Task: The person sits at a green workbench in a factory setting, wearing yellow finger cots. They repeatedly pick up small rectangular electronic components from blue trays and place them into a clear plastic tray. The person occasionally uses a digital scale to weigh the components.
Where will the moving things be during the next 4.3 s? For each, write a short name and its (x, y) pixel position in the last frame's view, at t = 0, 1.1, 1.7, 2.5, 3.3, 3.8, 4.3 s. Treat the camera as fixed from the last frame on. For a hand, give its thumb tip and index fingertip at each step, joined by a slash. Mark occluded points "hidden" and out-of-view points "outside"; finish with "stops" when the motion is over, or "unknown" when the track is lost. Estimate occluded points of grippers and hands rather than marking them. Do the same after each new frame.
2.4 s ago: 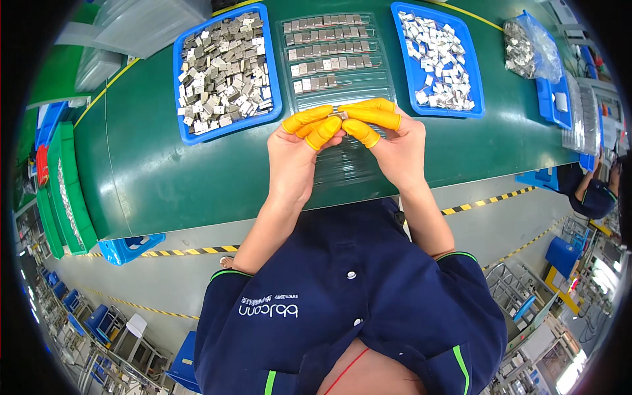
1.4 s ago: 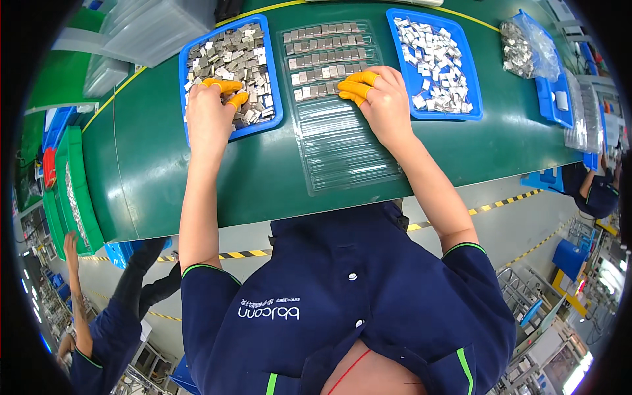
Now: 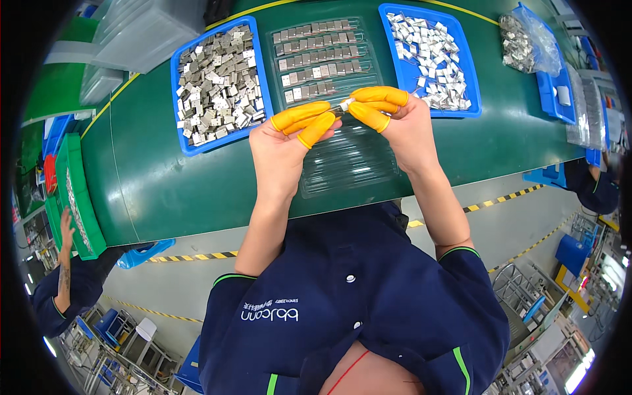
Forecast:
rectangular metal connector shell: (337, 111) (336, 96) (339, 84) stops
rectangular metal connector shell: hidden hidden hidden (248, 91) (287, 104) (304, 108) (327, 114)
white plastic connector insert: hidden hidden hidden hidden hidden (418, 51) (338, 109)
left hand: (324, 120)/(323, 104) (300, 117)/(297, 98) (227, 88)/(217, 79) (241, 98)/(231, 90) (282, 112)/(278, 98) (298, 118)/(295, 104) (317, 121)/(316, 105)
right hand: (357, 109)/(355, 94) (350, 100)/(349, 92) (391, 73)/(395, 64) (411, 64)/(414, 54) (417, 69)/(422, 62) (425, 55)/(427, 46) (358, 113)/(357, 100)

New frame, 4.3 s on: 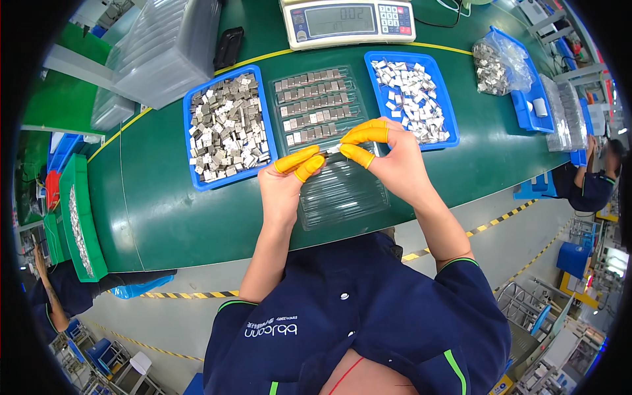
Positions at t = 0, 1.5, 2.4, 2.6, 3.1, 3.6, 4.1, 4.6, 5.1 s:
rectangular metal connector shell: (324, 154) (332, 132) (342, 127) stops
left hand: (316, 160)/(314, 147) (307, 170)/(314, 157) (224, 173)/(217, 163) (232, 157)/(224, 148) (244, 141)/(231, 137) (254, 143)/(246, 137) (256, 144)/(247, 137) (253, 154)/(248, 146) (215, 141)/(208, 134)
right hand: (350, 153)/(349, 141) (343, 139)/(340, 131) (394, 112)/(396, 100) (398, 115)/(399, 109) (396, 113)/(395, 105) (392, 93)/(397, 90) outside outside outside

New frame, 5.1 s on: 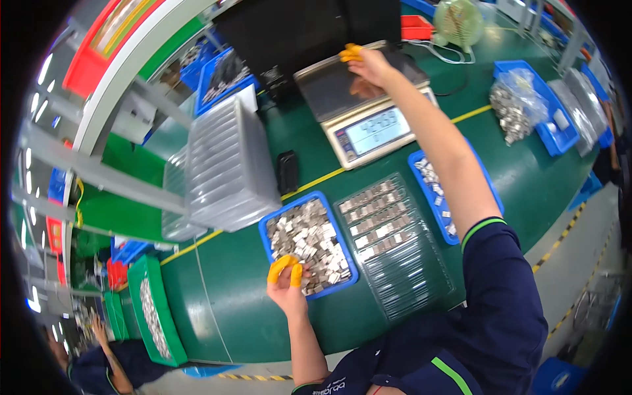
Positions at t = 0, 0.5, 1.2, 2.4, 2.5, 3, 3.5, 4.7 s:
left hand: (298, 265)/(290, 259) (285, 265)/(279, 254) (282, 263)/(261, 253) (290, 260)/(282, 250) (292, 261)/(284, 251) (294, 261)/(288, 250) (297, 260)/(292, 250) (299, 261)/(293, 252)

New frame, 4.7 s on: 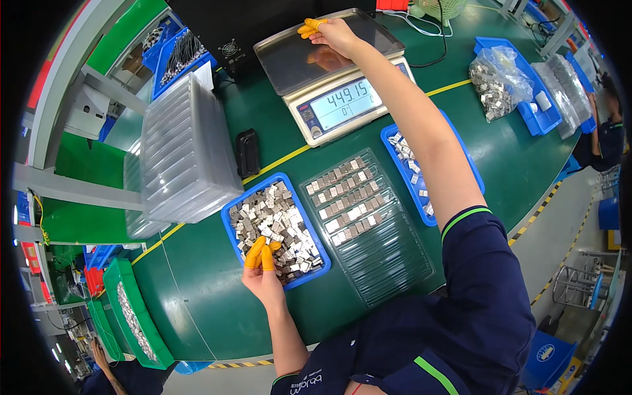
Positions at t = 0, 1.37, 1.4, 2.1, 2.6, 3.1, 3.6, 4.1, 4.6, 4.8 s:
rectangular metal connector shell: hidden hidden hidden (268, 231) (355, 221) (358, 220) (361, 223) (370, 258) (374, 289) (377, 274)
white plastic connector insert: hidden hidden hidden (442, 137) (365, 213) (371, 209) (368, 220) (377, 257) hidden hidden
left hand: (267, 249)/(261, 240) (274, 248)/(270, 240) (275, 247)/(272, 238) (270, 240)/(262, 229) (348, 227)/(340, 212) (355, 229)/(347, 219) (359, 233)/(353, 221) (363, 266)/(358, 251) (366, 296)/(364, 282) (373, 284)/(367, 266)
right hand: (316, 25)/(309, 26) (417, 143)/(416, 131) (421, 160)/(420, 146) (444, 143)/(448, 134) (375, 218)/(365, 202) (379, 210)/(371, 200) (374, 222)/(369, 212) (381, 261)/(371, 248) (380, 298)/(375, 285) (382, 284)/(380, 272)

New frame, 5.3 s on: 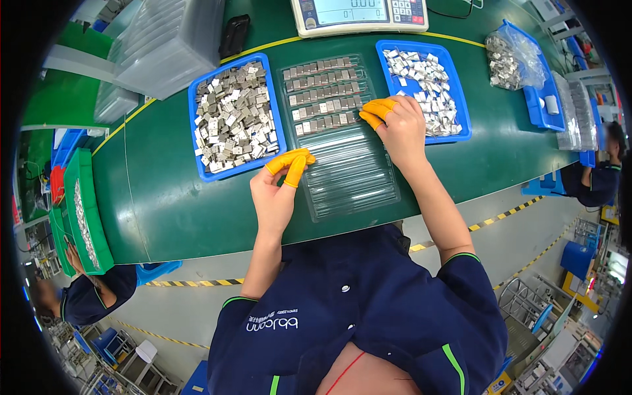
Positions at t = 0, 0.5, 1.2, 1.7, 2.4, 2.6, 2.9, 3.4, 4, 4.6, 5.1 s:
left hand: (301, 164)/(301, 154) (280, 164)/(280, 153) (260, 161)/(256, 150) (216, 226)/(185, 142) unknown
right hand: (373, 117)/(373, 108) (373, 124)/(368, 114) (394, 111)/(395, 99) (417, 76)/(404, 59) (452, 80)/(454, 75) (455, 80)/(458, 74) (455, 79)/(456, 73) (441, 80)/(443, 72) (440, 79)/(443, 68) (436, 81)/(439, 70) (434, 83)/(435, 70)

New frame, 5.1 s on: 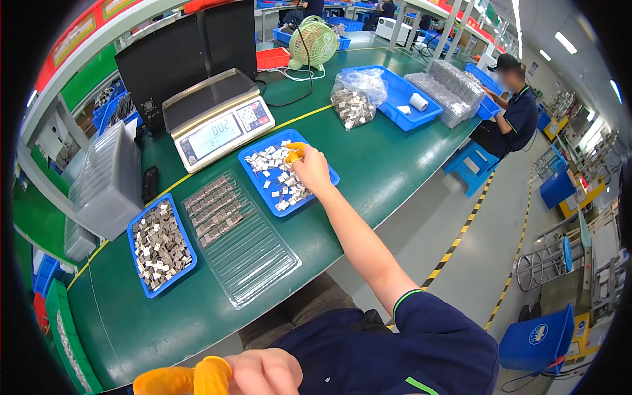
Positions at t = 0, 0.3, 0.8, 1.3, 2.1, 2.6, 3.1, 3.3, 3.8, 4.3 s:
rectangular metal connector shell: hidden hidden hidden hidden hidden hidden (170, 230) (177, 226) (198, 230) (204, 230)
left hand: outside outside (135, 387)/(67, 320) unknown
right hand: (294, 160)/(292, 150) (294, 160)/(292, 149) (290, 161)/(284, 151) (286, 162)/(283, 151) (278, 168)/(274, 156) (288, 174)/(285, 166) (285, 168)/(284, 162) (284, 167)/(284, 161) (282, 164)/(280, 156) (287, 172)/(281, 168)

